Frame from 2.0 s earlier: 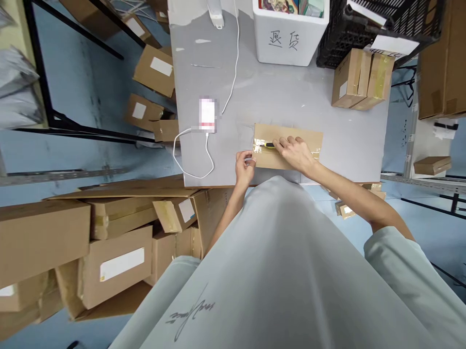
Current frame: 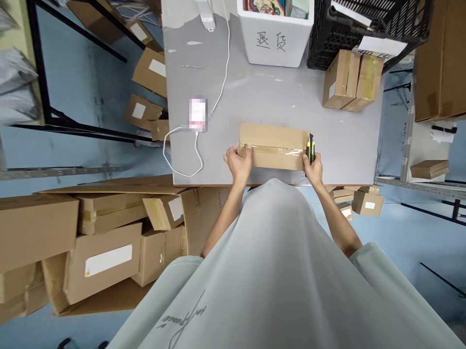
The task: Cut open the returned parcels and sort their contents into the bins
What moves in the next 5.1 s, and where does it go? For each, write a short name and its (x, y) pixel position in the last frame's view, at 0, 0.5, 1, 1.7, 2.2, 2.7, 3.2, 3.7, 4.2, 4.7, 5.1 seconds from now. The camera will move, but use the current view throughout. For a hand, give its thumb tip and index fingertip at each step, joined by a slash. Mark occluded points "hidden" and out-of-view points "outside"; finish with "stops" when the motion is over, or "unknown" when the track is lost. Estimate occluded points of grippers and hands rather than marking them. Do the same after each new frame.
yellow and black utility knife: (311, 147) (316, 153) (304, 140) (312, 152) (306, 151) (337, 143) (332, 153) (328, 162) stops
right hand: (303, 154)/(309, 157) (306, 154)/(312, 160) (294, 148)/(306, 148) (316, 157)/(314, 153) (313, 150)/(310, 152) (334, 151)/(339, 144) (315, 147)/(317, 139) (299, 120)/(302, 115) (284, 142)/(298, 128) (314, 145)/(315, 133) (308, 157)/(311, 150)

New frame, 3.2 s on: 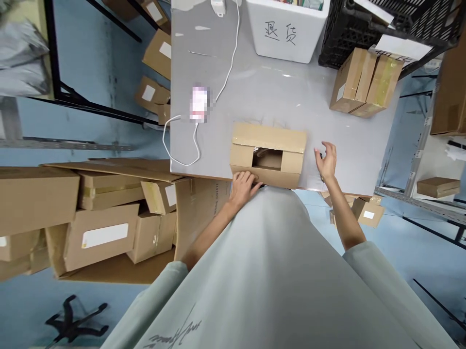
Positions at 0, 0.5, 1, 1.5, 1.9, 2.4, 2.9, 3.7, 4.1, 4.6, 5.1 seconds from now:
long cardboard box: (267, 155) (270, 148) (264, 146) (273, 145) (277, 153) (273, 153) (295, 153) (301, 156) (297, 156) (296, 151) (365, 167)
yellow and black utility knife: (331, 160) (324, 169) stops
black booklet with red title: hidden (269, 146) (269, 146) (269, 146) (269, 146) (276, 148) (290, 147) (227, 141) (228, 143) (248, 150) (248, 150)
black booklet with colorful numbers: hidden (257, 142) (257, 142) (257, 142) (257, 142) (265, 138) (272, 134) (212, 151) hidden hidden hidden
clear plastic wrapper: hidden hidden hidden hidden hidden hidden (289, 146) (228, 142) (228, 144) (248, 151) (248, 151)
left hand: (260, 181)/(257, 182) (252, 167)/(246, 166) (218, 143)/(215, 139) (235, 148)/(235, 134) (244, 151)/(243, 136) (268, 151)/(270, 142) (275, 149)/(269, 144) (232, 146)/(228, 148) (239, 154)/(235, 147) (250, 135)/(248, 135) (355, 125)/(358, 123)
right hand: (314, 151)/(318, 143) (299, 122)/(305, 117) (282, 143)/(298, 130) (313, 151)/(316, 138) (306, 162)/(310, 154) (302, 167)/(310, 154) (320, 165)/(323, 156) (325, 167)/(330, 163) (324, 165)/(340, 158) (348, 159)/(347, 161) (400, 205)/(391, 206)

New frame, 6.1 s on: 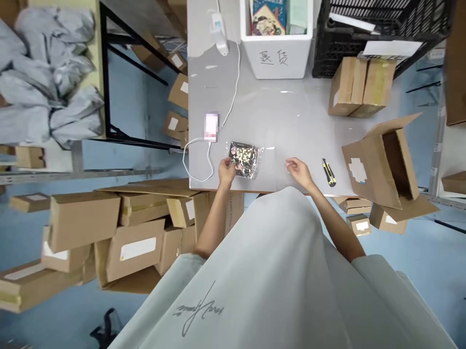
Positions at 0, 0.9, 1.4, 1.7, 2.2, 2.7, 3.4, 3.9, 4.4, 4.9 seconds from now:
black booklet with red title: (243, 158) (266, 163) (284, 151) (279, 145) (280, 163) (283, 165) (278, 170) (278, 176) (276, 169) (274, 165)
clear plastic wrapper: (245, 159) (265, 164) (281, 154) (277, 149) (276, 163) (277, 163) (266, 164) (266, 166) (268, 163) (268, 161)
left hand: (237, 162)/(232, 158) (262, 171)/(260, 166) (277, 162)/(276, 165) (273, 154)/(270, 152) (263, 139)/(271, 139) (272, 169)/(269, 157) (276, 178)/(273, 164) (280, 181)/(277, 165) (278, 174)/(275, 160) (276, 172)/(275, 163)
right hand: (285, 164)/(284, 162) (270, 171)/(277, 173) (283, 157)/(291, 166) (295, 165)/(300, 161) (295, 161)/(299, 158) (296, 162)/(302, 159) (268, 163)/(266, 156) (270, 163)/(267, 159) (264, 168)/(270, 163) (262, 167)/(262, 167)

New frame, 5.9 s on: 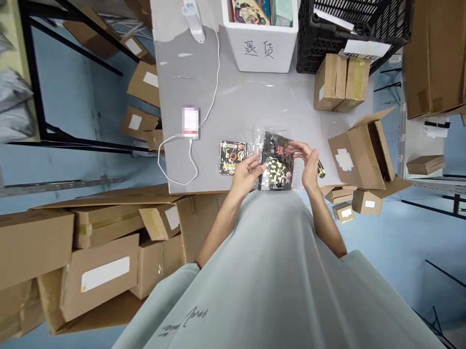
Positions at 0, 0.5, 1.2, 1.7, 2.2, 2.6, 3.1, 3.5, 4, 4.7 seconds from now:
black booklet with red title: (277, 162) (277, 164) (269, 169) (257, 174) (266, 176) (268, 177) (268, 177) (270, 177) (271, 173) (295, 149)
clear plastic wrapper: (273, 157) (276, 159) (271, 162) (261, 168) (262, 170) (264, 171) (265, 174) (266, 172) (262, 169) (239, 148)
left hand: (269, 166)/(265, 153) (267, 170)/(263, 156) (255, 173)/(253, 161) (239, 177)/(240, 164) (249, 180)/(251, 165) (255, 182)/(257, 166) (260, 183)/(261, 173) (255, 178)/(258, 174) (251, 175)/(251, 174) (236, 170)/(236, 164)
right hand: (307, 146)/(286, 144) (294, 137)/(294, 145) (294, 133)/(296, 141) (318, 118)/(324, 130) (283, 156)/(280, 157) (287, 160)/(286, 168) (275, 171)/(281, 173) (286, 168)/(284, 171) (286, 163)/(288, 161) (301, 148)/(304, 153)

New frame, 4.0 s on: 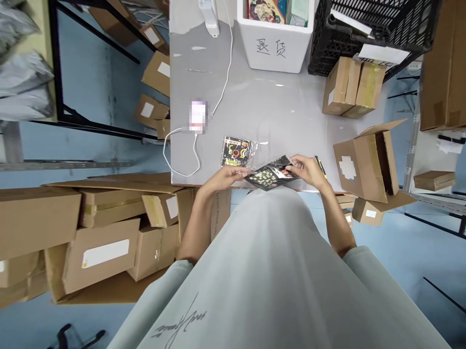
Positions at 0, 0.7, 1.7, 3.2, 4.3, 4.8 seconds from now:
black booklet with red title: (272, 174) (298, 151) stops
clear plastic wrapper: (261, 171) (240, 148) (268, 162) (385, 178) (383, 156) hidden
left hand: (249, 175)/(251, 174) (235, 168)/(236, 163) (252, 151)/(253, 149) (373, 168)/(376, 153) (327, 137)/(325, 138) (228, 164)/(222, 159)
right hand: (286, 167)/(288, 165) (303, 152)/(307, 157) (294, 154)/(293, 154) (403, 178)/(394, 176) (381, 171)/(379, 163) (262, 166)/(264, 164)

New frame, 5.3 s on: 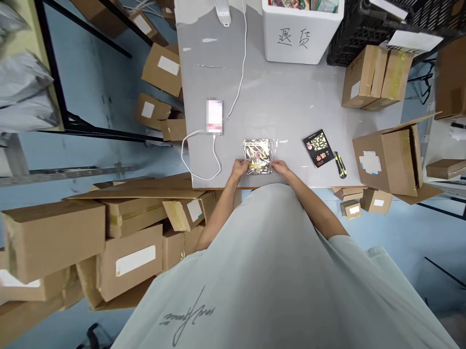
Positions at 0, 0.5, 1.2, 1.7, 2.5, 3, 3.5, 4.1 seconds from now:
black booklet with colorful numbers: (258, 156) (275, 150) (309, 145) (322, 171) (310, 168) (307, 169) (305, 169) (309, 168)
left hand: (252, 159)/(248, 162) (271, 158)/(266, 161) (302, 157)/(283, 143) (335, 151)/(319, 157) (323, 156)/(312, 158) (315, 159)/(307, 161) (315, 161)/(309, 163) (320, 164)/(310, 165)
right hand: (266, 162)/(271, 164) (290, 153)/(294, 156) (339, 147)/(328, 146) (343, 158)/(332, 150) (321, 153)/(319, 144) (315, 156)/(307, 157) (311, 157)/(310, 146) (320, 155)/(313, 158)

